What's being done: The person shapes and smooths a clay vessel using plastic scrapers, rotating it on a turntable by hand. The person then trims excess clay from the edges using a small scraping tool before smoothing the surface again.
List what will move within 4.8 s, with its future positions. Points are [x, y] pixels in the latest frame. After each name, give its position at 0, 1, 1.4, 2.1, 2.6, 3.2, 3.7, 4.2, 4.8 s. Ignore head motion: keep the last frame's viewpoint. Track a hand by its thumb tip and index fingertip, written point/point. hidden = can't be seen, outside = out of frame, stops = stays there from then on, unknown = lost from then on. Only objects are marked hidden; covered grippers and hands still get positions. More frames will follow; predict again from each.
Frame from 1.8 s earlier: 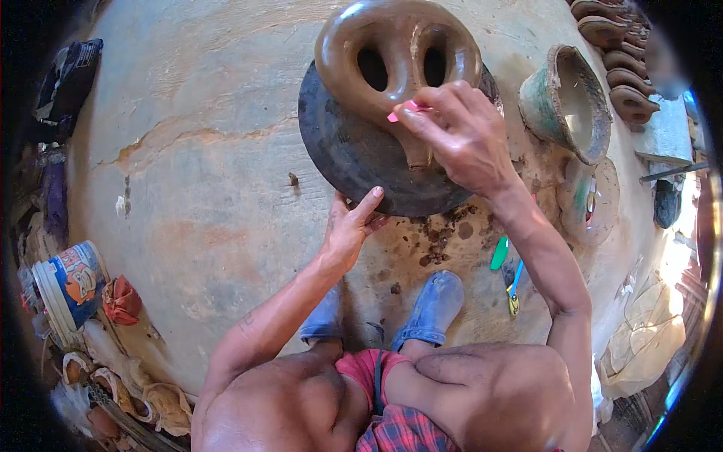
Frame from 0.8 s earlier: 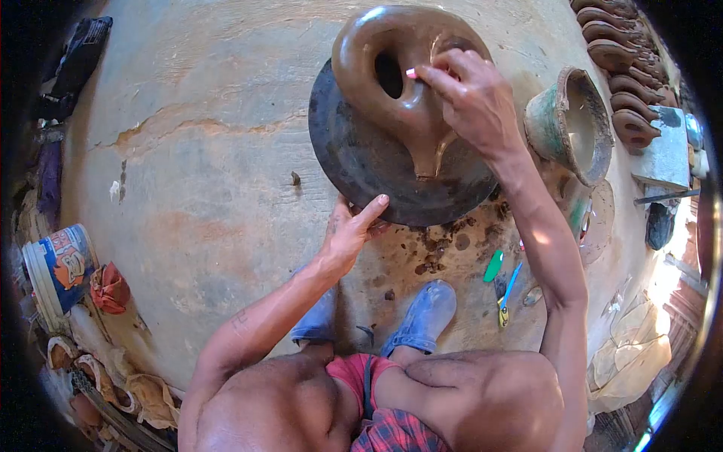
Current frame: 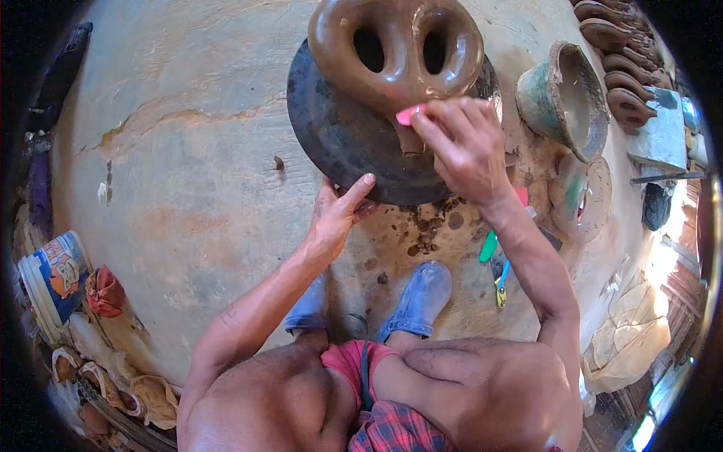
brown clay vessel with two holes and a spout: [399, 52] [399, 52] [399, 52] [409, 52] [408, 54] [433, 76] [459, 151] [446, 126] [437, 84]
small red-pink plastic scraper: [409, 115] [419, 125] [472, 203] hidden hidden [484, 193] stops
left hand: [368, 174]/[355, 165] [373, 165]/[293, 118] [352, 153]/[285, 106] [365, 24]/[311, 16] [364, 24]/[327, 17] [372, 36]/[356, 33] [373, 133]/[372, 131] [358, 104]/[360, 121] [354, 136]/[313, 63]
right hand: [425, 133]/[416, 117] [445, 138]/[442, 129] [493, 199]/[489, 189] [466, 35]/[499, 43] [462, 47]/[491, 42] [491, 62]/[502, 55] [510, 120]/[520, 108] [489, 91]/[496, 96] [539, 49]/[514, 49]

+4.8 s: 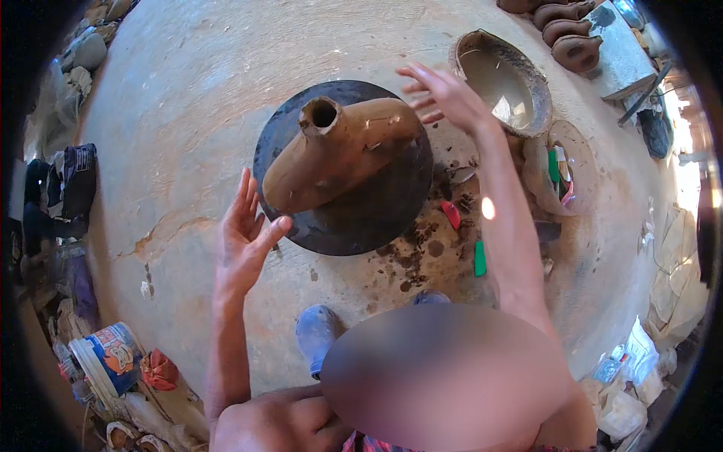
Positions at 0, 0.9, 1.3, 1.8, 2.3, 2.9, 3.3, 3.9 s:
brown clay vessel with two holes and a spout: [339, 153] [335, 141] [356, 185] [364, 198] stops
left hand: [287, 218]/[254, 175] [280, 195]/[252, 162] [297, 212]/[293, 196] [307, 219]/[313, 214] [315, 217]/[315, 213] [322, 218]/[317, 223] [320, 216]/[302, 208] [326, 255]/[329, 256]
right hand: [404, 73]/[403, 80] [388, 134]/[401, 92] [397, 152]/[416, 133] [394, 162]/[413, 156] [394, 161]/[415, 159] [394, 158]/[417, 156] [394, 158]/[415, 151] [493, 211]/[494, 205]

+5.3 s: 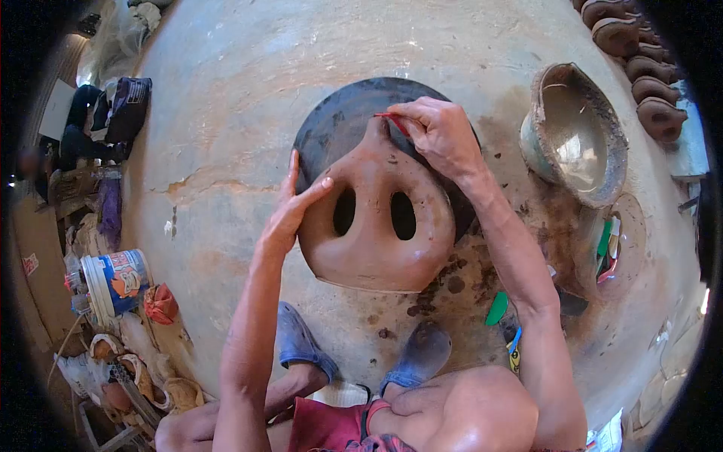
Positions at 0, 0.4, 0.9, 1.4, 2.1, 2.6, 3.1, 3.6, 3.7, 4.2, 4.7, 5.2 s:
brown clay vessel with two holes and a spout: [375, 215] [372, 217] [374, 215] [391, 218] [409, 211] [415, 210] [416, 205] [421, 212] [424, 211] [420, 204] [426, 213] [424, 212]
small red-pink plastic scraper: [394, 121] [416, 176] [430, 162] [455, 254] [510, 227] [487, 250] [490, 254] [420, 289] [436, 278] [508, 226] [445, 278] [416, 314]
left hand: [329, 182]/[298, 159] [329, 179]/[300, 154] [329, 180]/[299, 159] [336, 192]/[299, 182] [340, 243]/[311, 241] [414, 284]/[411, 273] [411, 281]/[409, 271] [418, 290]/[420, 275] [416, 297]/[417, 276] [417, 290]/[413, 281] [404, 279]/[408, 272] [400, 313]/[401, 296]
right hand: [405, 120]/[394, 113] [437, 172]/[417, 170] [459, 177]/[443, 165] [471, 269]/[458, 255] [514, 229]/[515, 215] [488, 239]/[487, 228] [499, 236]/[496, 221] [426, 315]/[426, 293] [424, 317]/[424, 301] [513, 229]/[520, 221] [453, 287]/[457, 281] [424, 322]/[420, 314]

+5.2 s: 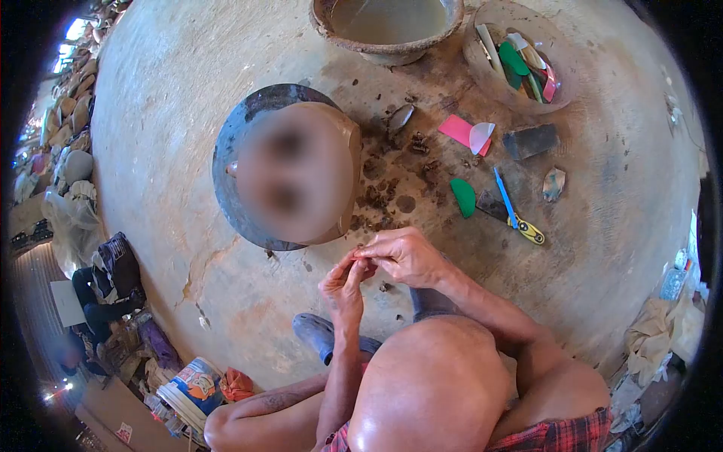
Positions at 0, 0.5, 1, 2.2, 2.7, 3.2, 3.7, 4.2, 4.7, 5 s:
brown clay vessel with two holes and a spout: [296, 173] [297, 178] [299, 176] [309, 179] [282, 206] [282, 205] [290, 203] [297, 196] [304, 181] [302, 168]
round black turntable: [286, 166] [286, 166] [286, 166] [281, 171] [257, 179] [251, 183] [264, 177] [269, 173] [276, 172] [277, 172]
small red-pink plastic scraper: [360, 251] [358, 138] [346, 227] [302, 109] [239, 161] [317, 196] [281, 130] [286, 162] [308, 130] [326, 147]
left hand: [359, 260]/[355, 246] [323, 240]/[337, 231] [322, 235]/[338, 229] [253, 234]/[260, 228] [220, 214]/[236, 201] [224, 213]/[234, 204] [220, 210]/[241, 202] [244, 225]/[254, 216] [273, 239]/[278, 231] [296, 234]/[300, 230]
right hand: [372, 253]/[361, 248] [372, 140]/[368, 132] [360, 229]/[354, 224] [310, 102]/[294, 97] [246, 144]/[238, 152] [316, 173]/[309, 180] [294, 127]/[278, 129] [302, 150]/[283, 158] [331, 137]/[311, 142] [335, 125]/[314, 131]

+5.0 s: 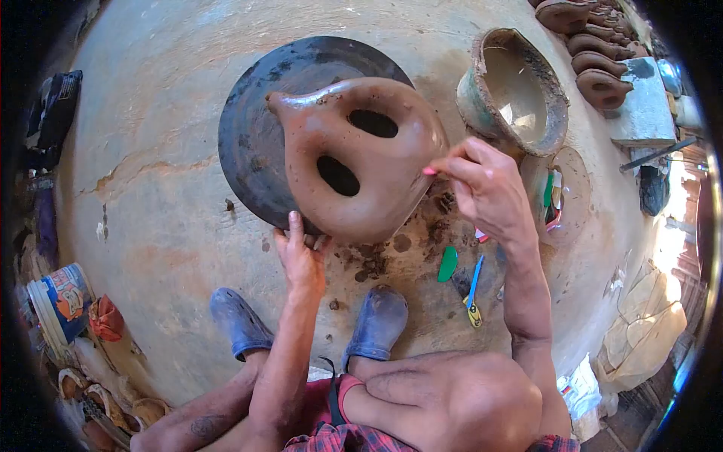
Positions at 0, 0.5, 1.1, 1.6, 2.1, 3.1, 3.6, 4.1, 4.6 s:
brown clay vessel with two holes and a spout: [359, 155] [369, 134] [370, 109] [359, 88] [341, 85] [316, 75] [319, 69] [319, 68] [310, 68]
small red-pink plastic scraper: [430, 171] [427, 152] [434, 143] [456, 104] [406, 106] [339, 119] [395, 129] [377, 50] [327, 122]
left hand: [292, 211]/[291, 207] [329, 215]/[335, 207] [370, 198]/[392, 198] [359, 216]/[362, 232] [240, 136]/[219, 137] [305, 154]/[237, 121] [309, 168]/[230, 129] [327, 177]/[267, 117] [337, 173]/[262, 133]
right hand: [455, 161]/[436, 150] [448, 170]/[435, 154] [444, 164]/[435, 140] [462, 109]/[463, 90] [410, 127]/[411, 103] [353, 133]/[346, 116] [397, 120]/[390, 104] [394, 56]/[379, 48] [346, 142]/[339, 124]

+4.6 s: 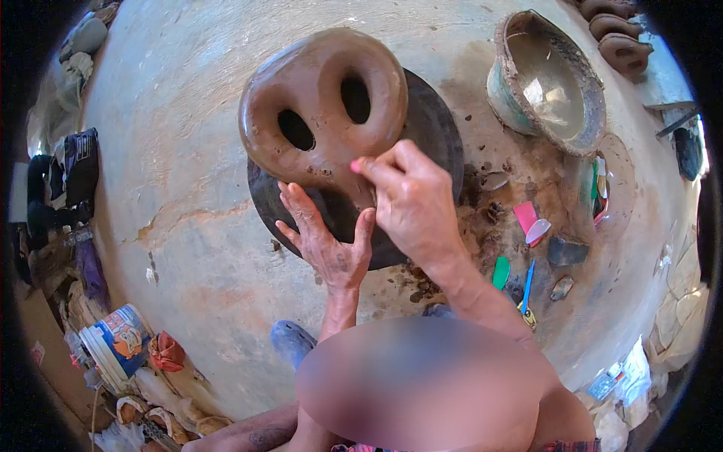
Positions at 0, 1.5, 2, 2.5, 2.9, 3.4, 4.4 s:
brown clay vessel with two holes and a spout: [324, 113] [337, 111] [315, 121] [292, 134] [285, 137] [287, 143] [293, 146]
small red-pink plastic scraper: [357, 166] [374, 188] [421, 115] [327, 193] [233, 97] [272, 171] [337, 223]
left hand: [378, 211]/[292, 183] [399, 235]/[311, 184] [382, 220]/[285, 187] [387, 220]/[284, 196] [370, 224]/[264, 190] [361, 229]/[264, 183] [365, 226]/[253, 192]
right hand: [381, 184]/[370, 166] [392, 192]/[381, 180] [431, 116]/[424, 98] [350, 192]/[324, 191] [239, 96]/[232, 91] [284, 159]/[268, 160] [347, 221]/[343, 215]

